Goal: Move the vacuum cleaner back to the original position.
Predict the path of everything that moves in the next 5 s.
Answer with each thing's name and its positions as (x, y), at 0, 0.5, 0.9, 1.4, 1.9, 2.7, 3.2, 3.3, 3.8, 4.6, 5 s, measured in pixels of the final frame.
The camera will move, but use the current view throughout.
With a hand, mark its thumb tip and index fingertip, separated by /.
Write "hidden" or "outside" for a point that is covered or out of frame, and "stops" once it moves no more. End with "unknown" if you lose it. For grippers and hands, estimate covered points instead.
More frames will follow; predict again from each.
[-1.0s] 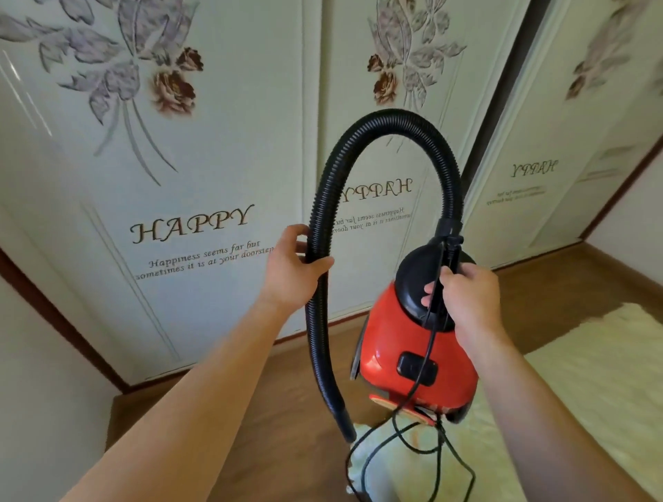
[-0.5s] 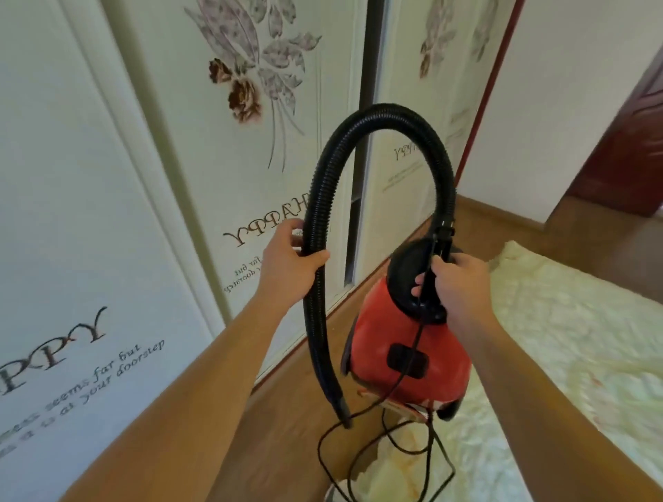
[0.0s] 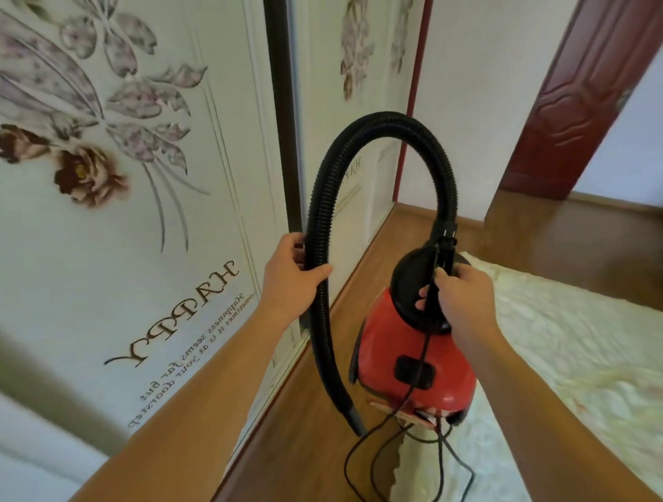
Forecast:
red and black vacuum cleaner: (417, 340) (422, 242) (454, 197) (476, 165) (478, 140) (483, 120) (475, 111) (475, 110) (473, 111) (456, 115) (449, 125)
left hand: (332, 263)/(313, 237) (372, 185)/(363, 169) (416, 156)/(408, 142) (441, 137)/(433, 127) (454, 116)/(448, 108) (458, 105)/(451, 100) (452, 97)/(447, 92) (452, 98)/(447, 92) (448, 102)/(439, 101) (445, 110)/(440, 111) (444, 127)/(441, 128)
right hand: (441, 267)/(429, 269) (445, 204)/(436, 207) (474, 167)/(467, 169) (489, 142)/(483, 141) (493, 123)/(488, 123) (490, 108)/(486, 108) (478, 100)/(475, 101) (476, 100)/(474, 101) (463, 103)/(462, 103) (442, 111)/(445, 112) (436, 124)/(439, 125)

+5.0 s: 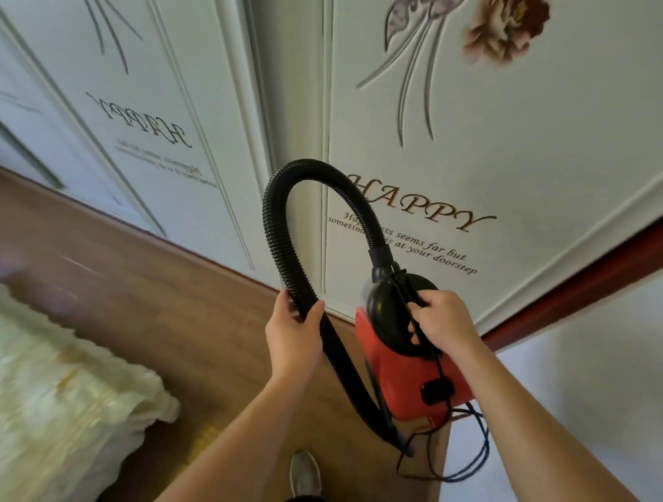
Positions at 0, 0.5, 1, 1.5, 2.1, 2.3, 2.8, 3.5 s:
red and black vacuum cleaner: (412, 357) (392, 339) (381, 348) (376, 355) (371, 365) stops
left hand: (318, 299)/(308, 288) (328, 311)/(321, 306) (328, 336)/(323, 336) (331, 351)/(324, 352) (331, 365)/(316, 368) (333, 368)/(325, 367) (340, 373)/(335, 372) (339, 383)/(327, 381)
right hand: (413, 306)/(404, 314) (386, 309)/(378, 308) (372, 329)/(367, 330) (368, 343)/(363, 344) (364, 354)/(359, 353) (367, 354)/(362, 354) (375, 359)/(368, 357) (375, 356)/(371, 355)

